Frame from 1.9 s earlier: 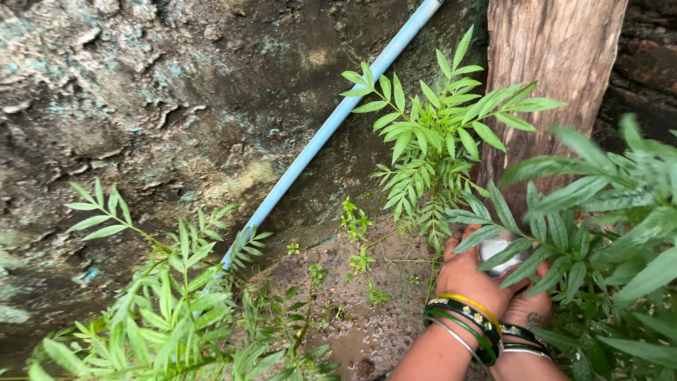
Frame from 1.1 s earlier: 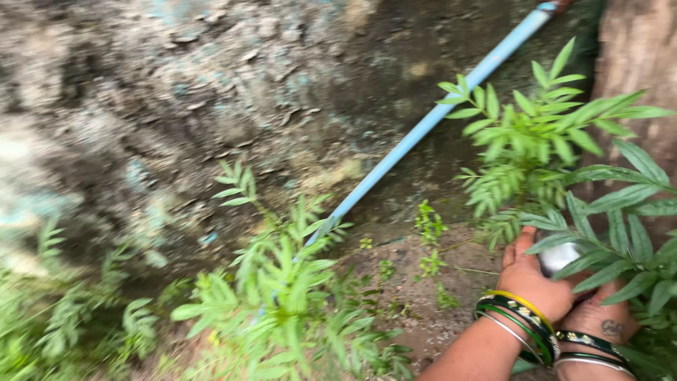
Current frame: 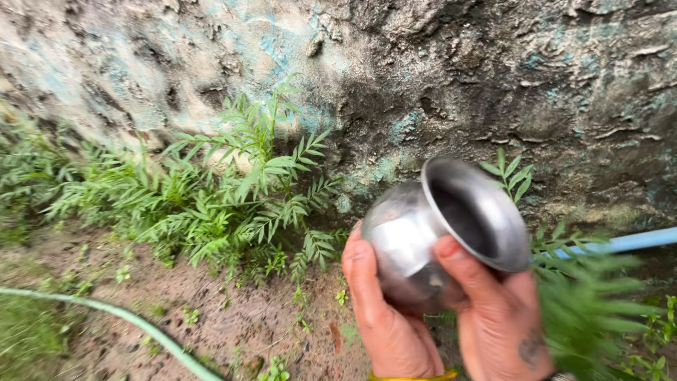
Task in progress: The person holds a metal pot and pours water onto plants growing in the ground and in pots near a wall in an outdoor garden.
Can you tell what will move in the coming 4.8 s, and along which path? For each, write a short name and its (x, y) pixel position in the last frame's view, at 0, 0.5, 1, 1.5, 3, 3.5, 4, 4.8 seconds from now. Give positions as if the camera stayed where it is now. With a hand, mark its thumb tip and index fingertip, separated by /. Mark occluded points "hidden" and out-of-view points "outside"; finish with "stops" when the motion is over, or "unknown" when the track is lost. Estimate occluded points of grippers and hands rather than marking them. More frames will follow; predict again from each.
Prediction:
small steel water pot: (439, 238) (410, 228) (404, 230) (419, 201) (464, 262) (453, 248) (428, 249) (428, 243)
left hand: (355, 247)/(364, 215) (394, 214)/(364, 222) (392, 216)/(364, 226) (415, 203)/(381, 201) (458, 249)/(427, 229) (425, 214)/(418, 237) (414, 216)/(399, 233) (423, 220)/(398, 220)
right hand: (447, 252)/(460, 213) (432, 215)/(434, 211) (421, 221)/(421, 221) (440, 183)/(434, 195) (475, 264)/(479, 265) (428, 254)/(474, 235) (421, 258)/(434, 245) (433, 252)/(439, 248)

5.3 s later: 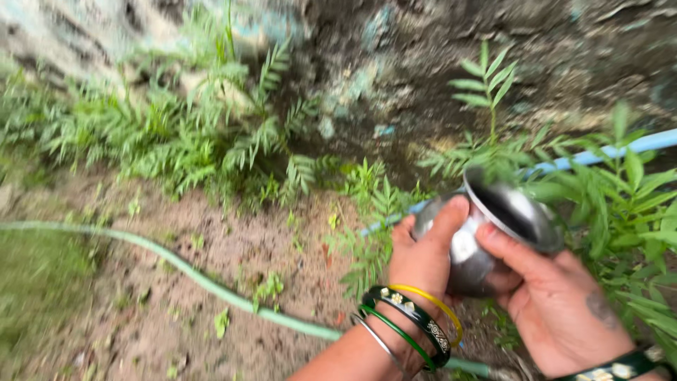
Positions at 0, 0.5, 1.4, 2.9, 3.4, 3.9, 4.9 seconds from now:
small steel water pot: (481, 233) (566, 234) hidden hidden hidden hidden hidden
left hand: (459, 201)/(424, 210) (556, 246)/(461, 215) unknown
right hand: (496, 239)/(488, 224) (592, 261)/(567, 188) unknown

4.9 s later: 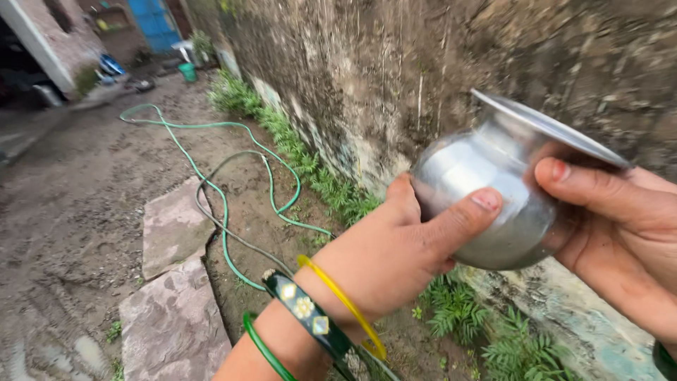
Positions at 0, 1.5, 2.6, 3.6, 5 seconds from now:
small steel water pot: (506, 185) (361, 94) (277, 66) (241, 33) (213, 16)
left hand: (487, 209)/(454, 212) (343, 99)/(346, 119) (261, 64)/(272, 79) (224, 28)/(234, 43) (198, 10)/(205, 22)
right hand: (553, 171)/(517, 172) (382, 82)/(374, 89) (289, 58)/(284, 61) (251, 35)/(254, 36) (217, 13)/(222, 17)

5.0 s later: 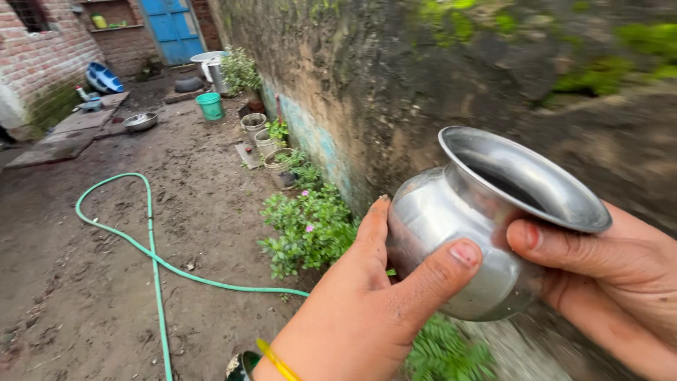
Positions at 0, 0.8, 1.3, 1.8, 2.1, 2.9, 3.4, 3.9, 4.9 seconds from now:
small steel water pot: (481, 222) (360, 109) (354, 111) (378, 133) (383, 163) (385, 296) (384, 308) (403, 320) (438, 346)
left hand: (466, 248)/(398, 202) (310, 101)/(314, 89) (315, 101)/(324, 93) (337, 115)/(358, 115) (346, 138)/(372, 141) (369, 272)/(382, 282) (376, 298)/(366, 288) (394, 308)/(388, 308) (433, 342)/(418, 321)
right hand: (520, 220)/(490, 193) (384, 106)/(389, 116) (374, 109)/(379, 109) (392, 134)/(409, 130) (399, 168)/(418, 165) (380, 281)/(402, 275) (384, 311)/(398, 304) (407, 324)/(413, 318) (458, 342)/(456, 343)

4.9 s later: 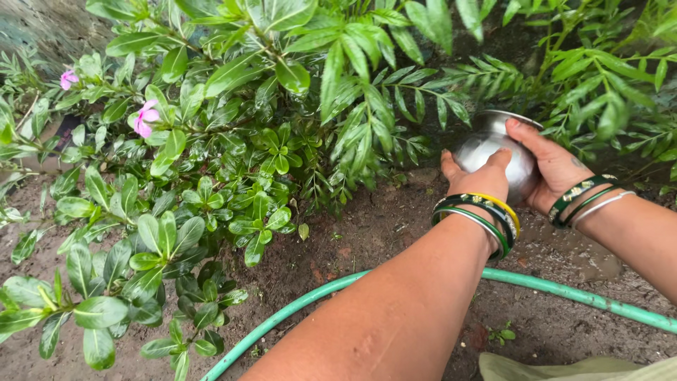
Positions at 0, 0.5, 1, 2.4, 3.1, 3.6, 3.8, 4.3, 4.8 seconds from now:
small steel water pot: (495, 157) (483, 168) (492, 170) (473, 174) (479, 170) (443, 193) (435, 194) (478, 216) (555, 194)
left hand: (507, 153)/(437, 155) (507, 179)/(426, 172) (507, 185)/(439, 168) (508, 200)/(428, 175) (508, 200)/(432, 167) (451, 181)/(393, 194) (438, 186)/(385, 191) (478, 203)/(423, 209) (567, 181)/(486, 177)
right hand: (513, 125)/(501, 131) (493, 148)/(485, 151) (497, 140)/(487, 155) (490, 172)/(491, 169) (498, 163)/(498, 166) (469, 190)/(470, 192) (476, 198)/(468, 182) (510, 222)/(503, 188) (580, 185)/(560, 177)

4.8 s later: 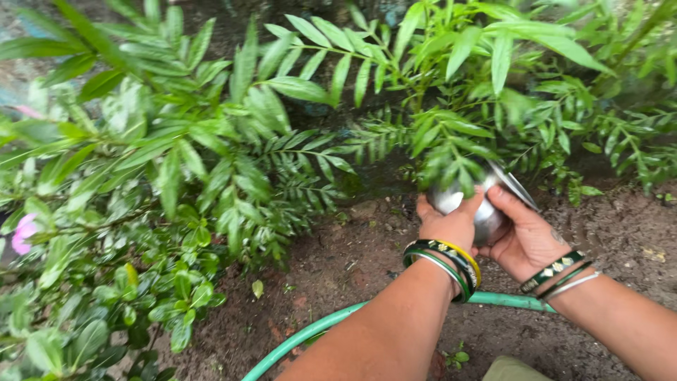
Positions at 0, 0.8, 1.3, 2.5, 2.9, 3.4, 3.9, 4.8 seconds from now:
small steel water pot: (478, 204) (502, 193) (513, 180) (517, 178) (498, 181) (510, 188) (526, 139) (515, 118)
left hand: (479, 193)/(420, 198) (498, 202)/(446, 185) (513, 200)/(469, 171) (516, 221)/(456, 185) (498, 220)/(439, 177) (510, 196)/(451, 175) (521, 147)/(492, 128) (489, 142)/(463, 130)
right hand: (495, 192)/(481, 186) (508, 175)/(505, 173) (531, 152)/(517, 156) (500, 167)/(527, 149) (500, 163)/(499, 159) (506, 155)/(500, 169) (526, 119)/(547, 121) (488, 116)/(549, 127)

